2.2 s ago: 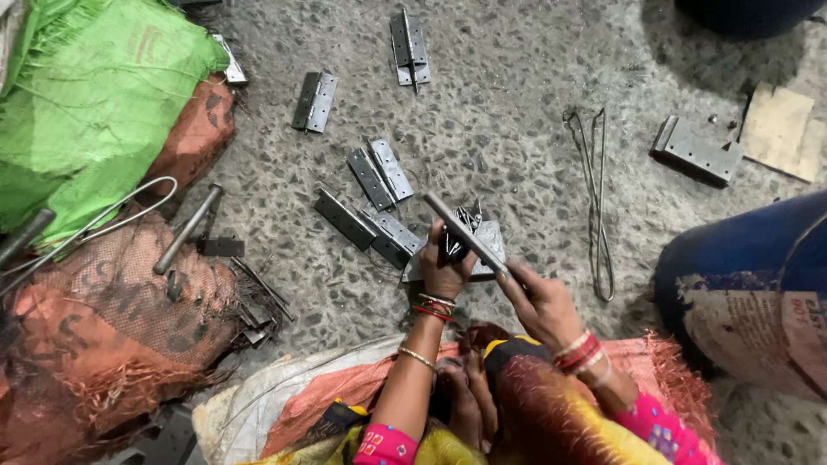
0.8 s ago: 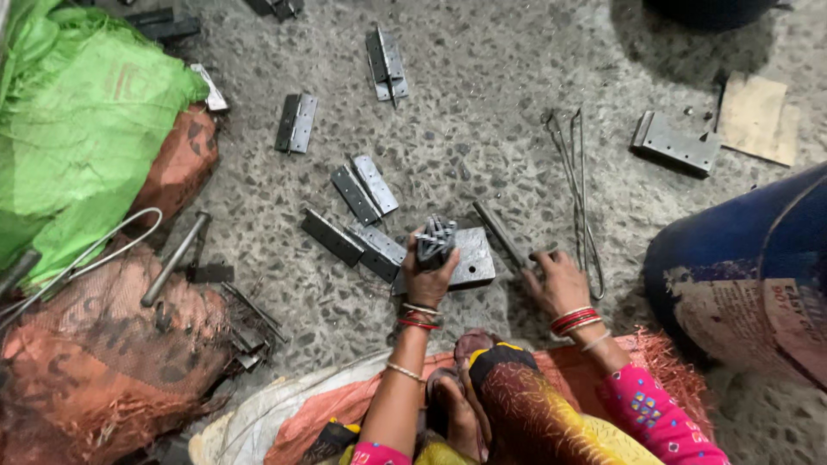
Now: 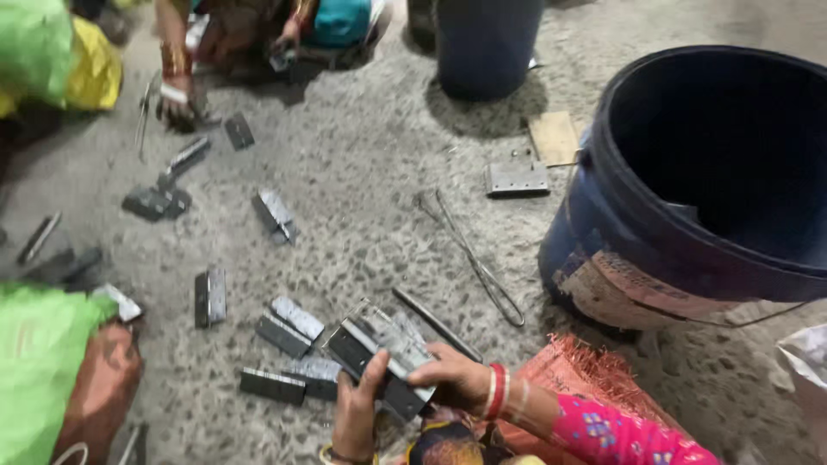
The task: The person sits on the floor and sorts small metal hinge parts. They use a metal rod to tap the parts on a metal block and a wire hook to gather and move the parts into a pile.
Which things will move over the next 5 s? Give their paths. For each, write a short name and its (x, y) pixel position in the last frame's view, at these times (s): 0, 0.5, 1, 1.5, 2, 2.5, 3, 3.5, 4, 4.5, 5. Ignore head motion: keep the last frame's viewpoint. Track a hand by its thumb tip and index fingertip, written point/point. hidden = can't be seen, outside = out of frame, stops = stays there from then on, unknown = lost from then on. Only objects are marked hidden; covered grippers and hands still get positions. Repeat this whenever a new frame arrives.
bundle of metal hinges: (384, 362) (754, 150) hidden hidden hidden hidden hidden hidden hidden hidden hidden
metal hinge: (317, 377) (317, 377) (317, 377) (317, 377) (317, 377) (317, 377) (310, 369) (303, 361) (297, 353) (293, 348) (254, 413)
metal hinge: (273, 385) (273, 385) (273, 385) (273, 385) (273, 385) (273, 385) (273, 385) (273, 385) (273, 385) (273, 385) (280, 351)
left hand: (380, 356)/(380, 337) (378, 381)/(375, 353) (390, 390)/(371, 363) (410, 387)/(394, 357) (362, 415)/(346, 402) (262, 388)/(280, 382) (210, 418)/(217, 411) (199, 417)/(204, 409) (215, 408)/(220, 401) (230, 401)/(244, 390) (226, 409)/(234, 396)
right hand: (412, 375)/(393, 355) (666, 193)/(616, 164) (495, 230)/(480, 221) (477, 274)/(466, 276) (333, 304)/(326, 291) (288, 341)/(282, 319) (273, 363)/(274, 337) (246, 358)/(251, 344) (309, 359)/(291, 345) (295, 360)/(300, 345) (286, 358)/(299, 328)

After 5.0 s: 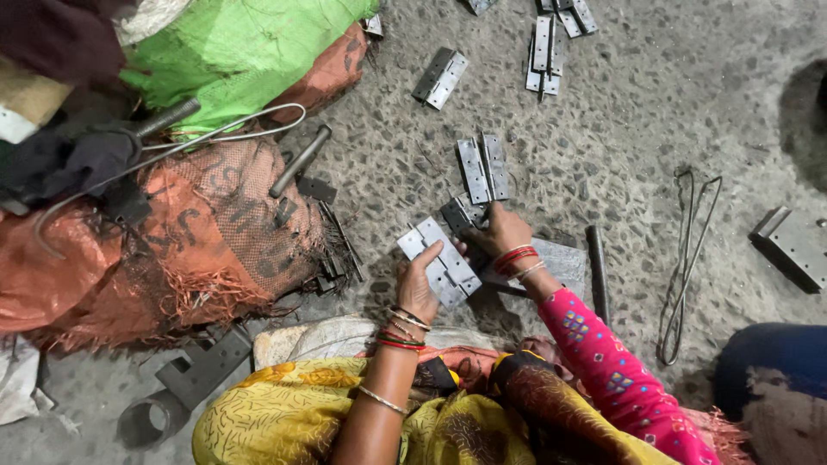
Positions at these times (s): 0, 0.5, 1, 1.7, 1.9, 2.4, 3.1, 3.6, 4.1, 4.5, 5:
metal rod: (597, 274) (597, 274) (597, 274) (597, 274) (597, 274) (597, 274) (597, 274) (597, 274) (597, 274) (593, 285) (666, 253)
metal hinge: (438, 262) (428, 266) (430, 264) (414, 257) hidden hidden hidden hidden hidden hidden hidden
metal hinge: (463, 222) (463, 219) (463, 219) (447, 246) (433, 264) (425, 266) hidden hidden hidden hidden hidden
metal hinge: (473, 171) (473, 171) (473, 171) (473, 171) (474, 163) (473, 176) (425, 267) (425, 269) hidden hidden hidden
metal hinge: (495, 167) (495, 167) (495, 167) (495, 167) (495, 167) (495, 167) (495, 158) (490, 159) (438, 268) hidden hidden
bundle of metal hinges: hidden hidden hidden hidden hidden hidden hidden hidden hidden (489, 266) (555, 271)
left hand: (439, 246)/(448, 241) (435, 247)/(433, 245) (438, 247)/(436, 243) (425, 235)/(430, 236) (435, 242)/(435, 240) (429, 242)/(427, 241) (434, 251)/(431, 247) (436, 249)/(433, 246) (445, 255)/(439, 248) (513, 252)/(508, 247) (568, 276)/(561, 251)
right hand: (467, 234)/(494, 221) (464, 237)/(485, 232) (460, 238)/(494, 217) (456, 219)/(459, 212) (464, 183)/(487, 175) (486, 181)/(492, 179) (493, 179)/(511, 160) (493, 175)/(505, 167) (502, 233)/(507, 235) (599, 320)/(619, 314) (681, 308)/(671, 310)

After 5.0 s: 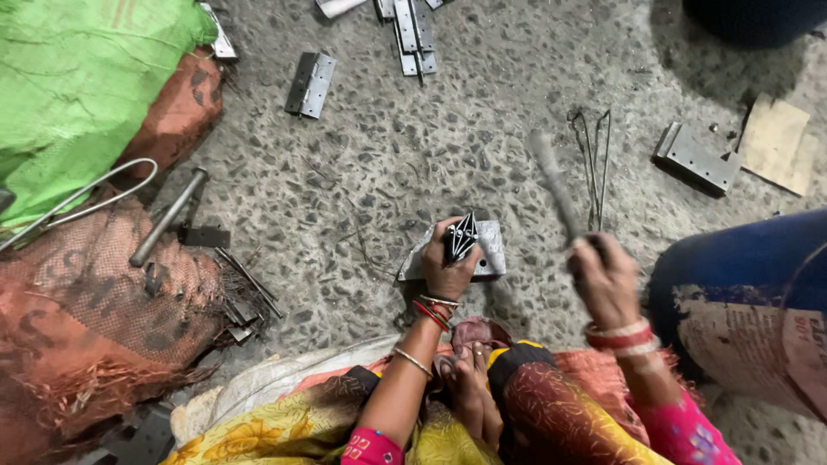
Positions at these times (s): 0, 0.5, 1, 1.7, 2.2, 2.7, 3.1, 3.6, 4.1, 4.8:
metal rod: (560, 191) (500, 212) (522, 188) (535, 248) stops
two-pronged wire hook: (594, 174) (594, 174) (594, 174) (594, 174) (594, 174) (596, 194) (585, 178) (359, 106) (316, 46) (407, 164)
bundle of metal hinges: (460, 240) (461, 232) (460, 235) (493, 249) outside hidden hidden hidden hidden hidden
metal hinge: (310, 85) (310, 85) (310, 85) (310, 85) (310, 85) (310, 85) (310, 85) (306, 84) (335, 115) (335, 115)
metal hinge: (220, 36) (220, 36) (220, 36) (220, 36) (220, 36) (220, 36) (220, 36) (220, 36) (220, 36) (335, 159)
left hand: (474, 241)/(459, 219) (476, 239)/(460, 221) (477, 241)/(463, 221) (502, 241)/(508, 230) (512, 245)/(518, 233) (442, 281)/(438, 268) (418, 282)/(411, 271) (411, 280)/(402, 269) (417, 269)/(412, 261) (406, 264)/(403, 257)
right hand: (580, 242)/(574, 246) (543, 275)/(542, 253) (547, 249)/(542, 241) (505, 292)/(489, 274) outside (588, 261)/(616, 254) (574, 248)/(586, 223) (395, 155)/(381, 126) (348, 99)/(345, 75) (418, 188)/(409, 162)

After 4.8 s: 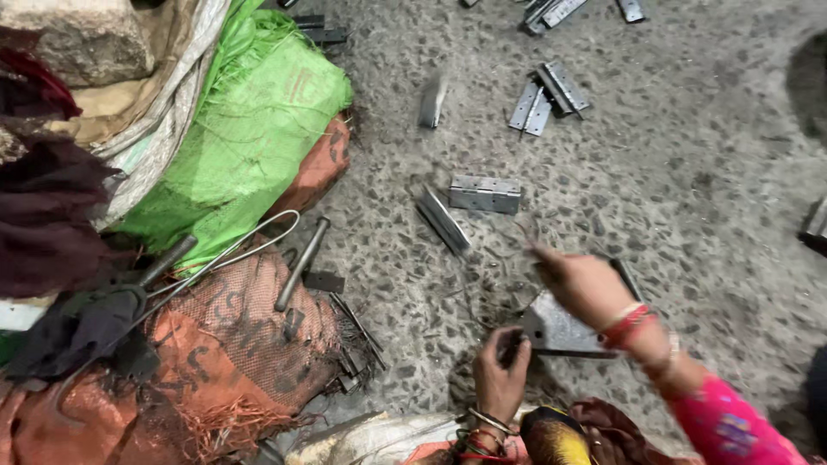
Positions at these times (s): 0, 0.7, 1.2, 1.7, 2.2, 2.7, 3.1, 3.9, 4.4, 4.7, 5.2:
two-pronged wire hook: (523, 232) (541, 255) (509, 158) (586, 192) (717, 313) (567, 151) (695, 317) (733, 279) stops
metal hinge: (485, 195) (485, 230) (512, 274) stops
metal hinge: (443, 220) (482, 258) stops
metal hinge: (531, 108) (524, 214) (538, 269) stops
metal hinge: (433, 101) (433, 101) (452, 128) (587, 283) (587, 283) (587, 283) (587, 283) (605, 283) (715, 431) outside hidden
metal hinge: hidden hidden hidden hidden (549, 119) (547, 108) (574, 214) stops
left hand: (525, 341)/(520, 332) (532, 342)/(526, 333) (522, 344)/(515, 335) (528, 347)/(519, 337) (530, 342)/(526, 333) (529, 343)/(524, 334) (538, 339)/(533, 330) (535, 337)/(532, 327) (509, 321)/(507, 314) (506, 302)/(504, 294) (520, 322)/(515, 315)
right hand: (539, 261)/(530, 234) (587, 340)/(584, 295) (548, 207)/(545, 194) (607, 264)/(613, 242) (713, 376)/(728, 344) (585, 200)/(589, 179) (691, 373)/(707, 341) (630, 295)/(625, 281) outside/(734, 448) outside outside

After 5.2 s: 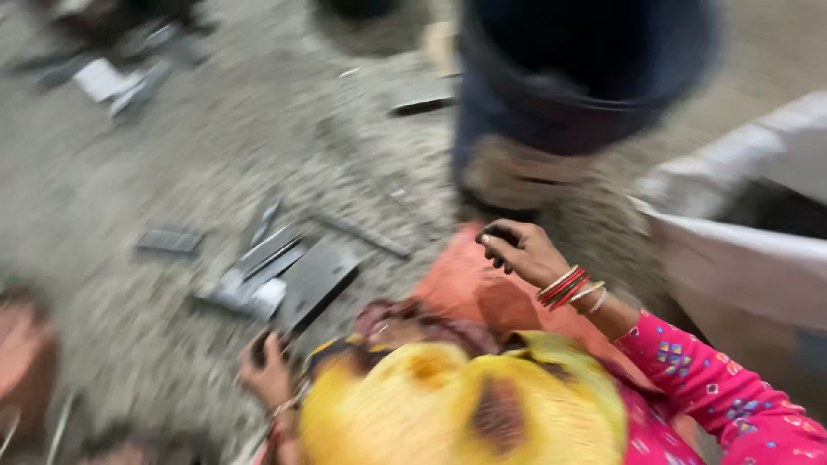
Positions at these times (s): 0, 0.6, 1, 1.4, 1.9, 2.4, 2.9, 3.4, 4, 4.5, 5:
metal hinge: (269, 302) (269, 302) (269, 302) (269, 302) (269, 302) (246, 305) (246, 377) (274, 378) hidden hidden hidden
metal hinge: (221, 319) (221, 319) (221, 319) (221, 319) (221, 319) (221, 319) (221, 319) (215, 315) (238, 383) (248, 386) (248, 383)
metal hinge: (260, 289) (260, 289) (260, 289) (257, 291) (254, 294) (255, 380) hidden hidden hidden hidden hidden
metal hinge: hidden (252, 272) (253, 268) (232, 287) (242, 383) hidden hidden hidden hidden hidden hidden
metal hinge: (262, 222) (262, 222) (262, 222) (262, 222) (262, 222) (262, 222) (262, 222) (262, 222) (262, 222) (257, 243) (223, 340)
left hand: (270, 336)/(267, 334) (269, 344)/(268, 340) (269, 347)/(268, 341) (244, 353)/(255, 342) (241, 365)/(248, 354) (243, 370)/(247, 361) (224, 375)/(242, 370) (250, 371)/(252, 366) (222, 383)/(241, 371) (238, 378)/(243, 370) (227, 383)/(241, 366)
right hand: (490, 241)/(485, 245) (286, 249)/(277, 245) (281, 258)/(283, 253) (259, 292)/(258, 287) (268, 274)/(255, 265) (241, 332)/(252, 307) (247, 369)/(254, 353) (237, 323)/(235, 303) (267, 362)/(265, 351) (273, 236)/(258, 228) (234, 330)/(232, 317)

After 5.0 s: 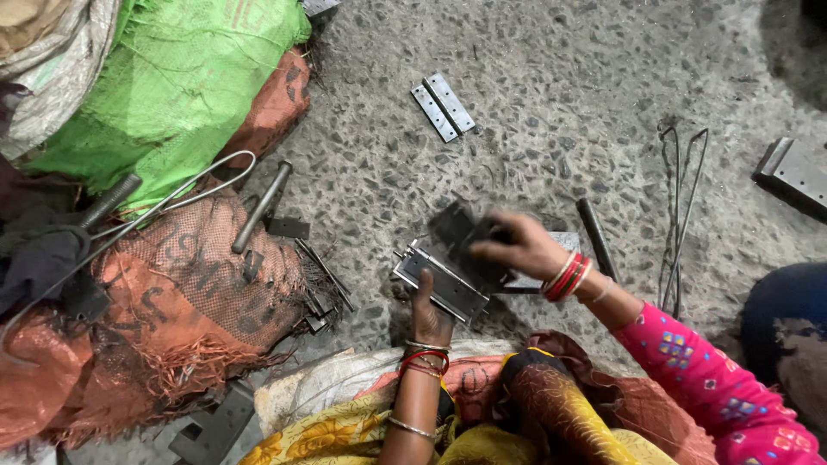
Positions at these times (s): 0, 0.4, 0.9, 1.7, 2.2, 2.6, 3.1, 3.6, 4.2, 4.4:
metal rod: (597, 243) (597, 243) (597, 243) (614, 257) (722, 194) (596, 254) (629, 246) (616, 244) (626, 258) (667, 241)
metal hinge: (468, 242) (439, 285) (437, 282) hidden hidden hidden hidden hidden hidden hidden
metal hinge: (442, 107) (439, 104) (444, 146) hidden hidden hidden hidden hidden hidden hidden
bundle of metal hinges: hidden hidden hidden (520, 250) (552, 248) (550, 247) (548, 243) stops
left hand: (427, 270)/(438, 261) (439, 275)/(437, 268) (422, 270)/(432, 264) (549, 261)/(519, 233) (572, 257)/(550, 225) (571, 256)/(552, 233) (569, 252)/(546, 223) (566, 252)/(540, 223) (561, 256)/(545, 230) (564, 257)/(549, 234)
right hand: (482, 242)/(485, 226) (451, 130)/(460, 124) (473, 163)/(468, 163) (614, 301)/(633, 294) (734, 268)/(710, 273) (603, 286)/(600, 292) (625, 289)/(617, 302) (613, 282)/(613, 296) (614, 299)/(615, 298) (643, 300)/(650, 307)

